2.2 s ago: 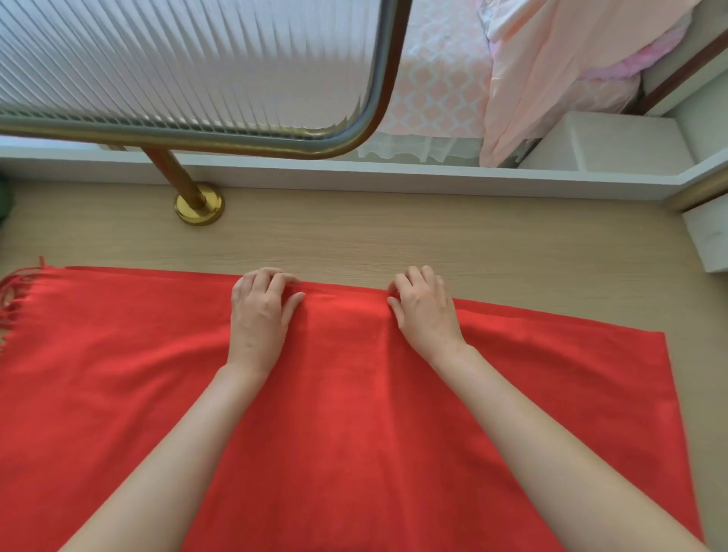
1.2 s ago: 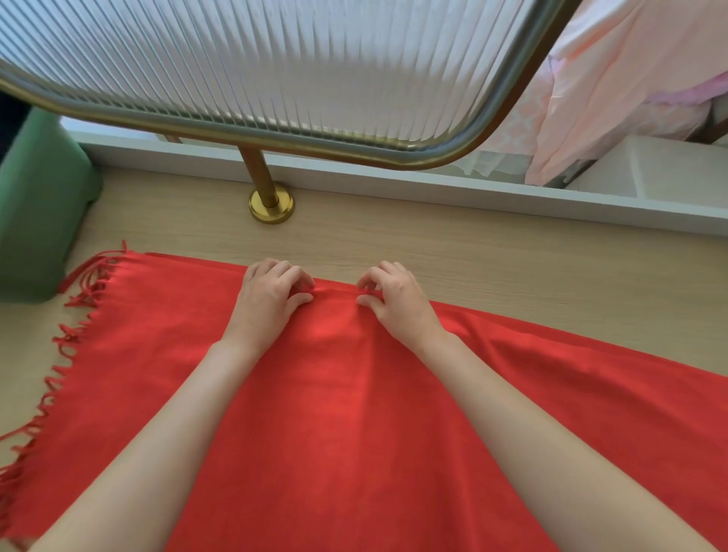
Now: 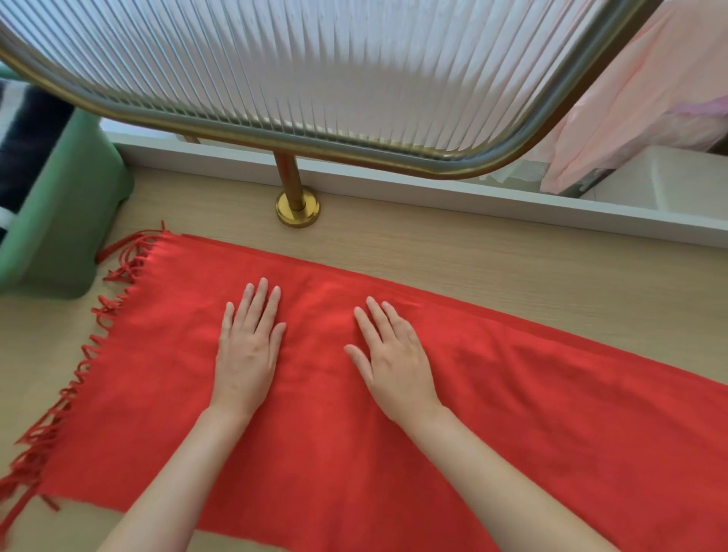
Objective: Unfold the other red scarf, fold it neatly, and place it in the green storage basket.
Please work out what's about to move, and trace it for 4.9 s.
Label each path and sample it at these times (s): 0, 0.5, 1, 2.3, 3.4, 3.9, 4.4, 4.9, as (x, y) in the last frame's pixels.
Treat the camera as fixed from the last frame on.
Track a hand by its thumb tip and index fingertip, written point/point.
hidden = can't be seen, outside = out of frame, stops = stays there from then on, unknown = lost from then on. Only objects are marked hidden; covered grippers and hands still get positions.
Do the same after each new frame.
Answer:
red fringed scarf: (415, 421) (427, 472) (412, 479) (414, 459) (412, 460) (404, 456) (404, 452) (397, 445)
left hand: (281, 322)/(276, 289) (288, 371)/(274, 331) (300, 378)/(288, 337) (371, 321)/(363, 322) (386, 323)/(377, 307) (427, 326)/(425, 320) (431, 330)/(423, 323) (427, 322)/(423, 322)
right hand: (352, 344)/(361, 313) (357, 408)/(363, 358) (450, 354)/(444, 334) (458, 327)/(464, 329) (431, 330)/(435, 325) (435, 323)/(437, 316) (436, 317)/(436, 320) (456, 332)/(464, 319)

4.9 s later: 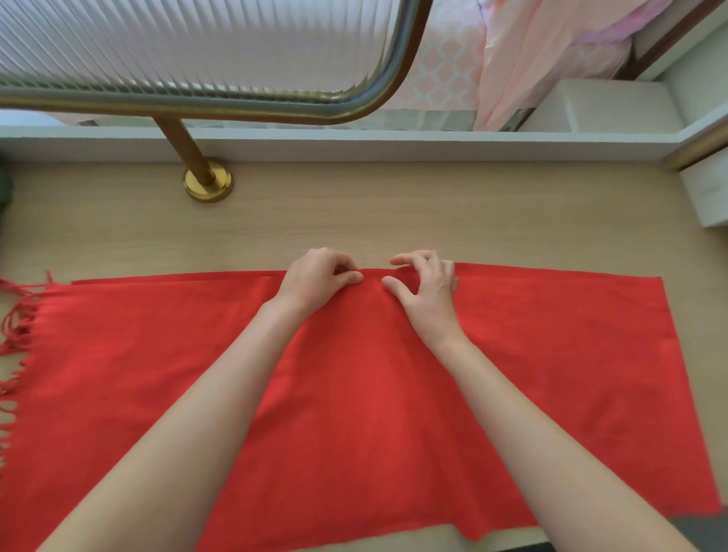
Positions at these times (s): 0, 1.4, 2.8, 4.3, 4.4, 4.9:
red fringed scarf: (347, 393) (329, 387) (314, 391) (334, 392) (335, 395) (351, 402)
left hand: (359, 274)/(357, 275) (359, 274)/(351, 271) (360, 271)/(351, 268) (358, 271)/(354, 270) (357, 269)/(353, 267) (273, 430)/(281, 397)
right hand: (385, 277)/(391, 263) (425, 440)/(433, 441) (417, 534)/(421, 510) (413, 545)/(409, 541) (409, 543)/(408, 541) (342, 551)/(337, 548)

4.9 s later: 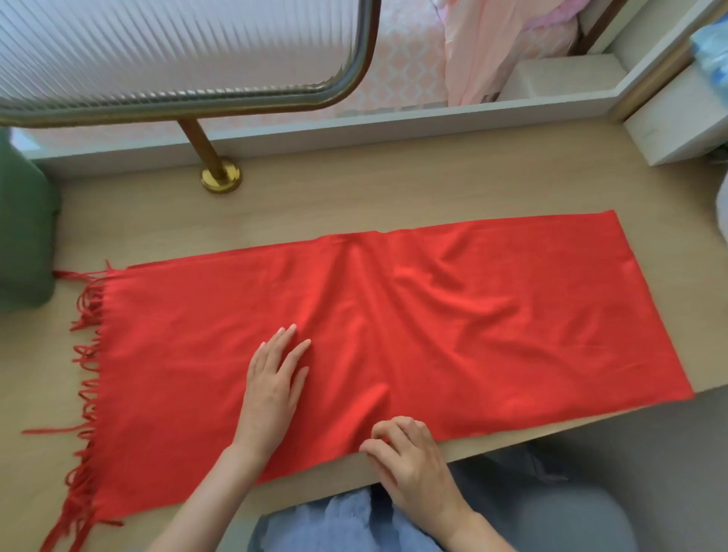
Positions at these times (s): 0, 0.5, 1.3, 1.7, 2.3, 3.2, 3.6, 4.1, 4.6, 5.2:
red fringed scarf: (364, 336) (370, 336) (371, 339) (374, 338) (372, 336) (358, 330) (343, 333) (334, 333) stops
left hand: (303, 365)/(305, 341) (319, 443)/(325, 436) (317, 442)/(330, 422) (253, 385)/(239, 351) (276, 362)/(260, 329) (132, 357)/(108, 340) (107, 363)/(88, 359) (94, 368)/(84, 371) (124, 382)/(101, 381) (115, 379)/(99, 383)
right hand: (372, 449)/(367, 447) (373, 450)/(368, 443) (355, 461)/(353, 459) (339, 378)/(346, 337) (325, 355)/(333, 316) (218, 254)/(211, 243) (207, 256)/(207, 255) (177, 258)/(181, 247) (186, 239)/(188, 237) (186, 241)/(189, 240)

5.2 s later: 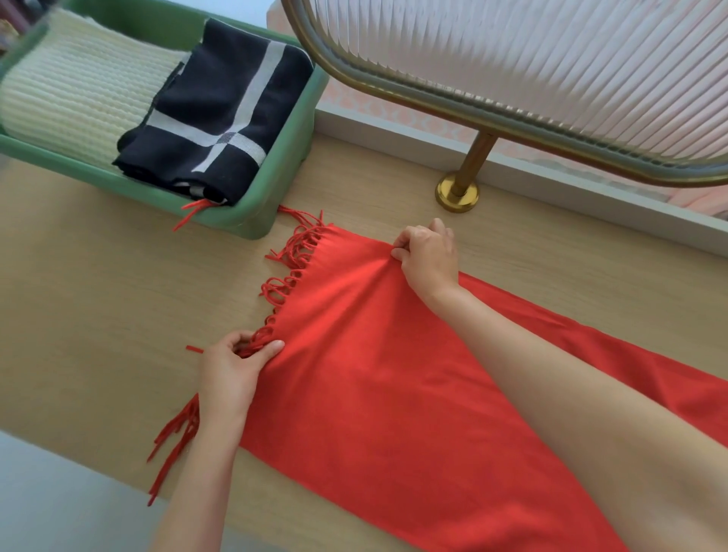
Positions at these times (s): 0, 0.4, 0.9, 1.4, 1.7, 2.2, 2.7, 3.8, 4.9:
red fringed scarf: (518, 432) (521, 432) (520, 433) (522, 432) (521, 431) (519, 420) (515, 417) (518, 423) (512, 426)
left hand: (282, 343)/(268, 338) (277, 314)/(270, 323) (275, 320)/(265, 330) (274, 317)/(264, 330) (278, 312)/(269, 325) (276, 316)/(264, 323) (288, 297)/(281, 309) (362, 287)/(358, 252) (348, 309)/(349, 270)
right hand: (397, 242)/(398, 241) (432, 246)/(437, 251) (448, 278)/(459, 278) (468, 266)/(479, 269) (437, 252)/(443, 253) (407, 236)/(410, 239) (392, 234)/(408, 233) (405, 331)/(421, 293) (451, 513)/(460, 438)

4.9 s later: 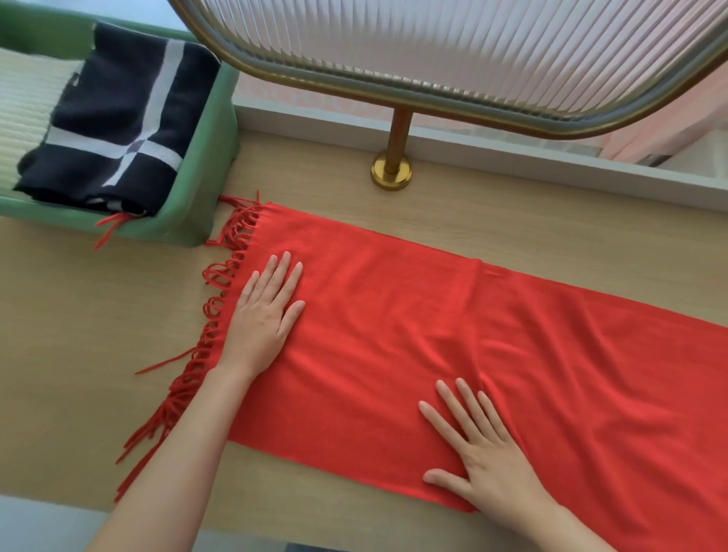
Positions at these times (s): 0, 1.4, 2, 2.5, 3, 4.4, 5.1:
red fringed scarf: (466, 381) (489, 384) (487, 383) (468, 382) (476, 379) (486, 368) (469, 368)
left hand: (300, 300)/(296, 263) (453, 363)/(452, 321) (489, 351)/(482, 311) (512, 341)/(497, 303) (525, 334)/(515, 295) (578, 290)/(578, 268) (626, 335)/(621, 300)
right hand: (422, 471)/(424, 402) (533, 405)/(555, 371) (529, 343)/(544, 307) (632, 316)/(633, 305) (665, 314)/(675, 314) (727, 313)/(720, 308) outside

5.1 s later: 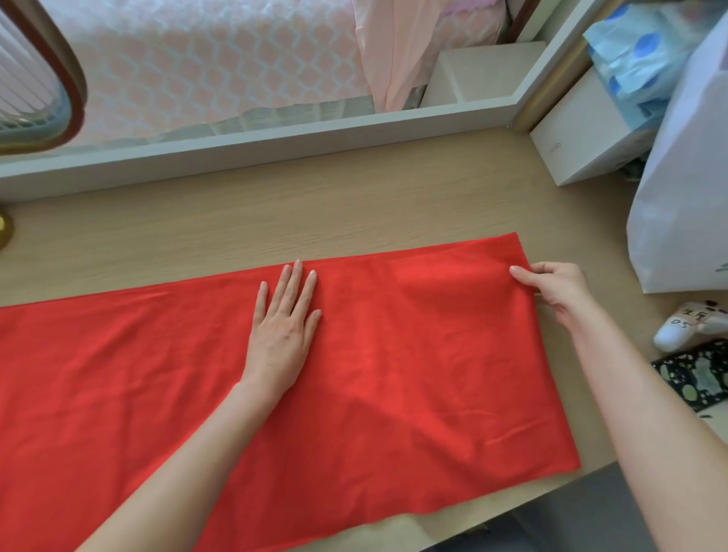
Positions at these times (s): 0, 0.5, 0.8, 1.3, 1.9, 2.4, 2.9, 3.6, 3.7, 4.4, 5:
red fringed scarf: (171, 415) (173, 407) (178, 405) (184, 398) (175, 404) (169, 409) (175, 408) (177, 408) (177, 406) (202, 417) (137, 432)
left hand: (316, 308)/(309, 272) (309, 282)/(301, 255) (314, 268)/(312, 264) (307, 252)/(301, 252) (336, 361)/(327, 321) (342, 367)/(324, 323) (351, 387)/(326, 344) (421, 393)/(410, 346) (426, 400)/(415, 353) (388, 327)/(398, 336) (421, 396)/(410, 384)
right hand: (507, 273)/(517, 276) (503, 245)/(513, 266) (490, 244)/(498, 243) (506, 233)/(507, 251) (529, 334)/(527, 335) (546, 359)/(547, 380) (556, 409)/(568, 409) (543, 348)/(559, 350) (533, 332)/(546, 334) (423, 371)/(415, 353) (383, 280)/(388, 277)

